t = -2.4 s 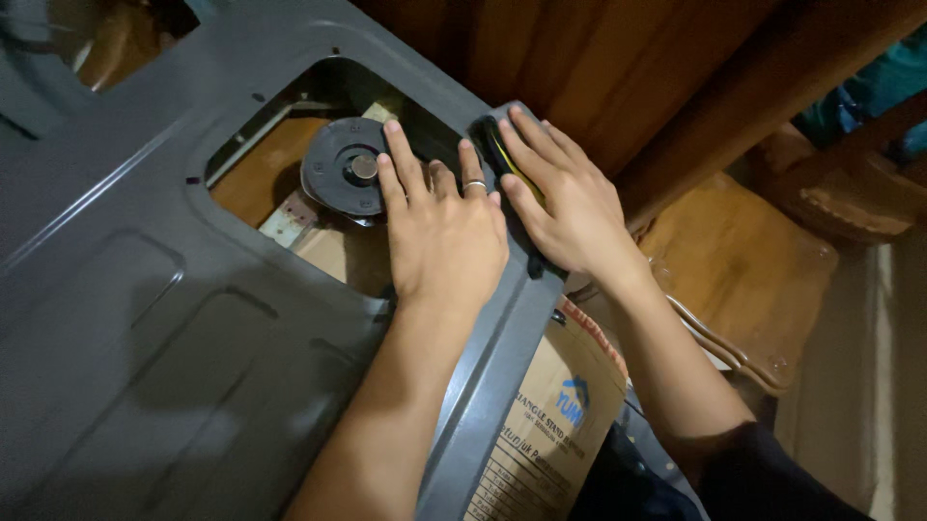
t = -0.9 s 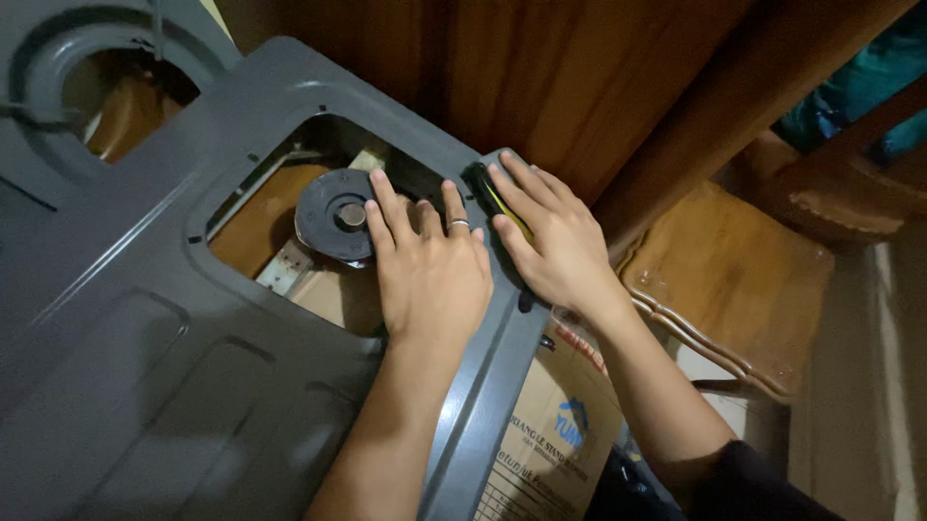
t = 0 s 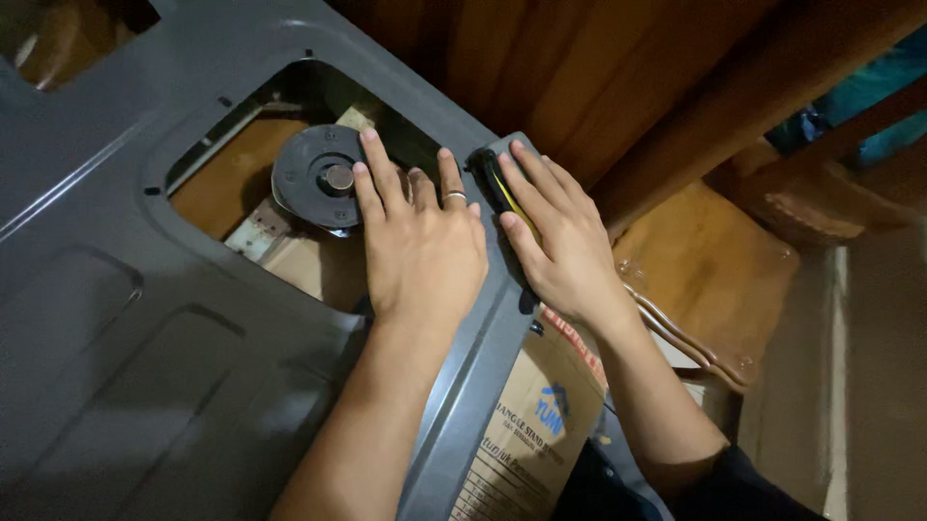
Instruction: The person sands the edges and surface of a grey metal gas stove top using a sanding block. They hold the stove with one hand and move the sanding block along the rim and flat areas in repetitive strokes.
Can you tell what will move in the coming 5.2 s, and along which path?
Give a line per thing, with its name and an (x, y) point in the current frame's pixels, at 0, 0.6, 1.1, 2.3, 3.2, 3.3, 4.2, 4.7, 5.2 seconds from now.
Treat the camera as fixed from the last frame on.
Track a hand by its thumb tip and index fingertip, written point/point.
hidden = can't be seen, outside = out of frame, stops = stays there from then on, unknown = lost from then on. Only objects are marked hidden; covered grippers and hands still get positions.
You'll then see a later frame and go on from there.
folded grey and yellow cloth: (516, 190) (510, 177) (490, 158) (505, 175) (491, 160) (482, 155) (436, 105) (418, 91) (376, 66)
left hand: (473, 206)/(440, 152) (473, 212)/(441, 152) (476, 204)/(445, 151) (482, 211)/(449, 154) (473, 198)/(427, 136) (470, 194)/(424, 129) (439, 196)/(364, 120) (436, 195)/(366, 121) (437, 192)/(367, 112)
right hand: (506, 220)/(503, 157) (499, 208)/(498, 147) (482, 183)/(478, 119) (495, 208)/(492, 145) (485, 190)/(475, 125) (477, 187)/(464, 120) (429, 149)/(406, 81) (416, 137)/(385, 66) (378, 112)/(340, 36)

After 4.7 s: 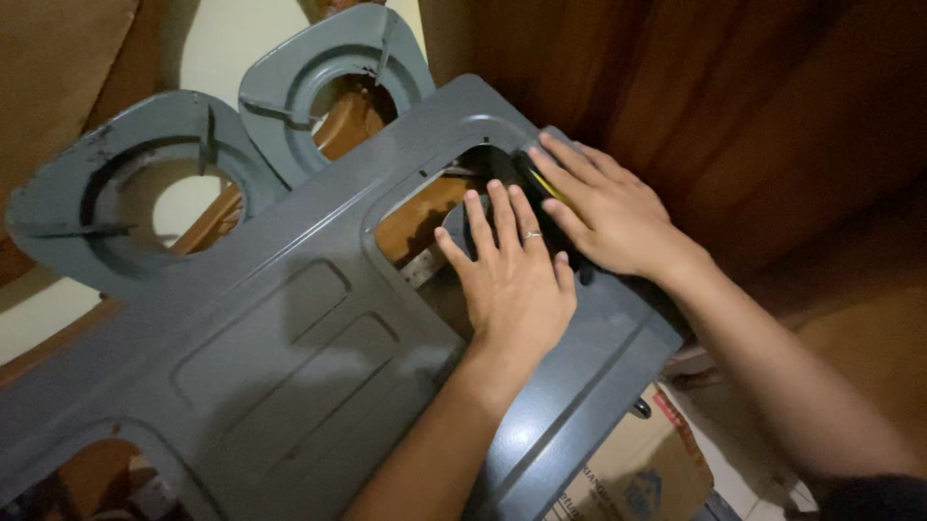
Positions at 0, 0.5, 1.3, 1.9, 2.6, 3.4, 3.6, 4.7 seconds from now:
folded grey and yellow cloth: (559, 172) (530, 151) (510, 145) (524, 145) (565, 190) (493, 114) (497, 118) (601, 214)
left hand: (558, 256)/(513, 191) (559, 253)/(516, 185) (558, 256)/(512, 188) (559, 254)/(516, 190) (558, 254)/(514, 190) (562, 252)/(521, 191) (564, 255)/(521, 192) (586, 261)/(550, 198)
right hand: (550, 207)/(536, 152) (524, 185)/(507, 130) (509, 180)/(487, 122) (516, 175)/(498, 120) (560, 222)/(544, 165) (490, 145)/(473, 92) (492, 150)/(476, 95) (588, 239)/(576, 183)

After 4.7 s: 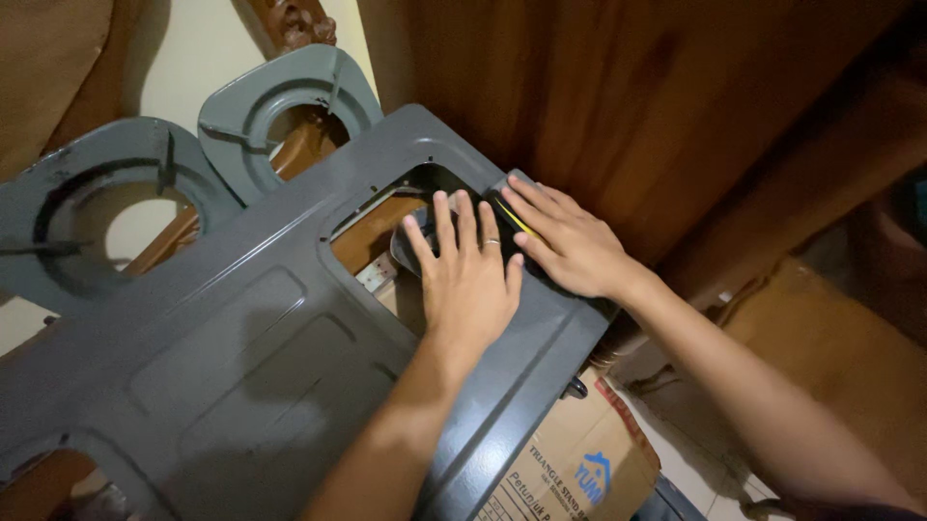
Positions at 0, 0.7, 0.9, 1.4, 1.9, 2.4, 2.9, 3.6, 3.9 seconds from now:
folded grey and yellow cloth: (529, 216) (578, 258) (559, 240) (565, 242) (570, 269) (569, 254) (559, 234) (536, 227) (527, 213)
left hand: (516, 256)/(480, 203) (525, 262)/(514, 223) (526, 264)/(506, 219) (525, 263)/(507, 219) (528, 263)/(510, 218) (530, 266)/(510, 220) (526, 263)/(508, 217) (505, 253)/(483, 207) (501, 255)/(472, 207)
right hand: (519, 238)/(506, 190) (571, 284)/(564, 236) (550, 262)/(542, 215) (556, 261)/(548, 215) (567, 290)/(554, 245) (563, 278)/(552, 231) (553, 254)/(543, 209) (532, 253)/(519, 206) (521, 229)/(511, 187)

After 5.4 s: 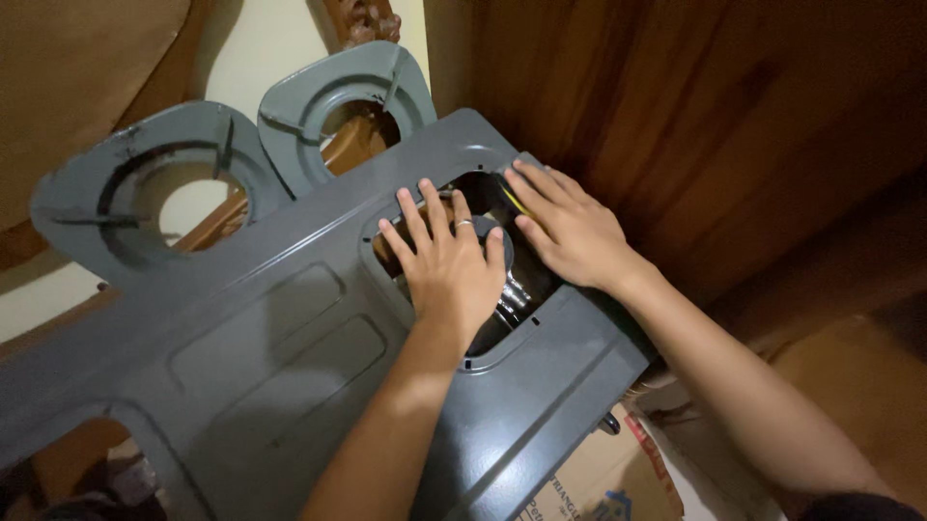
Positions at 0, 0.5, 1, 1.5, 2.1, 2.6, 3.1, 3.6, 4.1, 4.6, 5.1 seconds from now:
folded grey and yellow cloth: (532, 198) (496, 178) (474, 155) (469, 155) (465, 145) (470, 156) (486, 170) (499, 169) (508, 187) (507, 186) (486, 169)
right hand: (522, 222)/(511, 177) (492, 197)/(478, 150) (471, 171)/(457, 127) (466, 175)/(453, 129) (464, 163)/(452, 122) (468, 173)/(456, 130) (485, 190)/(473, 146) (492, 185)/(485, 140) (501, 209)/(489, 163) (499, 213)/(487, 162) (481, 189)/(468, 142)

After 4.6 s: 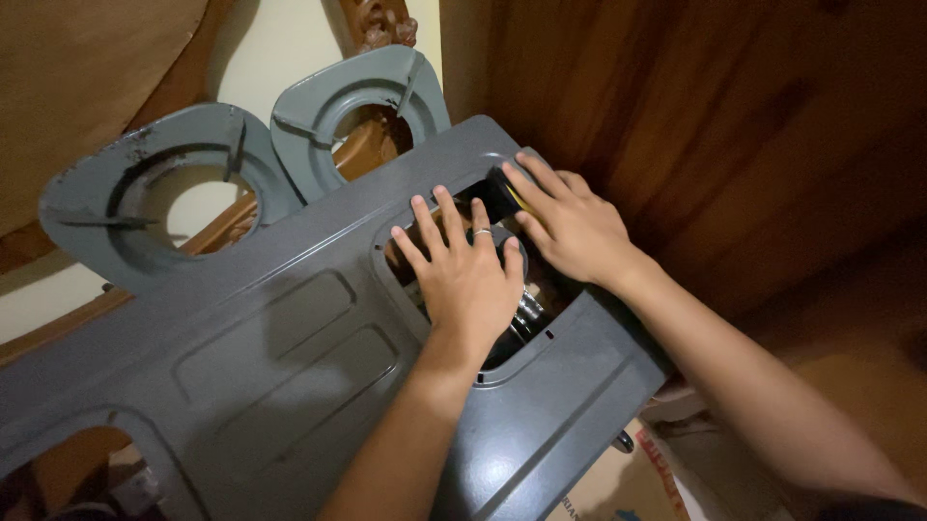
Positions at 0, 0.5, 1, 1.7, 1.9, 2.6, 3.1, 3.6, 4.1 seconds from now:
folded grey and yellow cloth: (529, 194) (508, 176) (527, 194) (546, 217) (530, 197) (503, 166) (540, 204) (590, 252) (614, 273)
left hand: (510, 241)/(473, 200) (513, 241)/(473, 200) (509, 241)/(471, 200) (507, 242)/(470, 204) (511, 242)/(474, 202) (514, 242)/(479, 204) (510, 243)/(473, 204) (566, 281)/(550, 231) (584, 309)/(558, 263)
right hand: (521, 221)/(509, 168) (502, 196)/(490, 148) (521, 219)/(508, 168) (537, 245)/(526, 192) (524, 226)/(510, 174) (495, 187)/(486, 140) (532, 225)/(520, 176) (586, 273)/(572, 224) (605, 295)/(594, 245)

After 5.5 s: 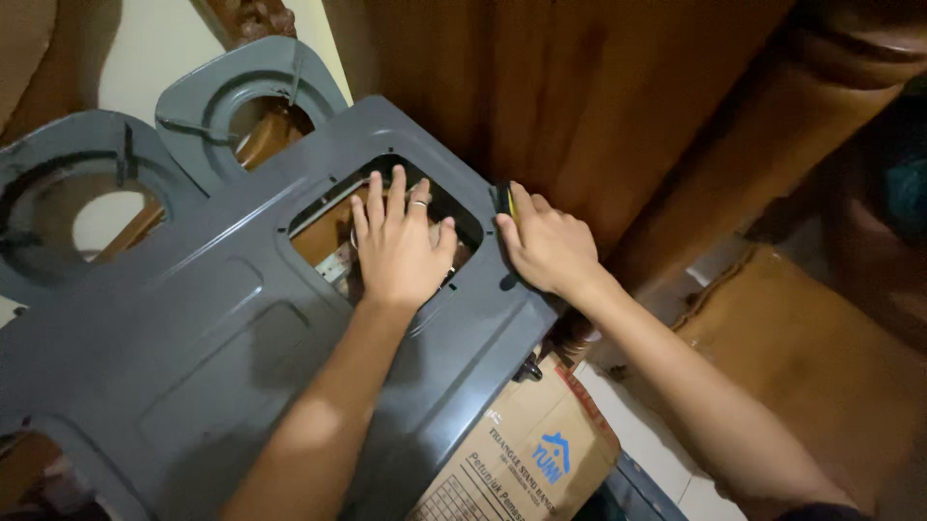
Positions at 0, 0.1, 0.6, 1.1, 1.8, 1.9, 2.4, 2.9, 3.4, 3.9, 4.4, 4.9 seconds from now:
folded grey and yellow cloth: (513, 219) (497, 205) (441, 150) (401, 115) (472, 180) (486, 193) (557, 256) (492, 257) (498, 262) (493, 265) stops
left hand: (448, 221)/(422, 180) (445, 223)/(417, 181) (430, 210)/(384, 173) (427, 210)/(384, 174) (424, 207)/(383, 173) (424, 207)/(384, 172) (430, 208)/(387, 168) (472, 223)/(450, 196) (458, 211)/(444, 188) (447, 208)/(440, 197) (446, 213)/(438, 198) (436, 203)/(428, 196)
right hand: (502, 218)/(517, 182) (488, 206)/(504, 173) (433, 157)/(450, 121) (393, 121)/(409, 90) (465, 182)/(476, 147) (479, 197)/(490, 160) (553, 253)/(565, 206) (510, 223)/(481, 215) (533, 228)/(496, 227) (522, 233)/(490, 230) (528, 231)/(502, 230) (519, 229)/(489, 226)

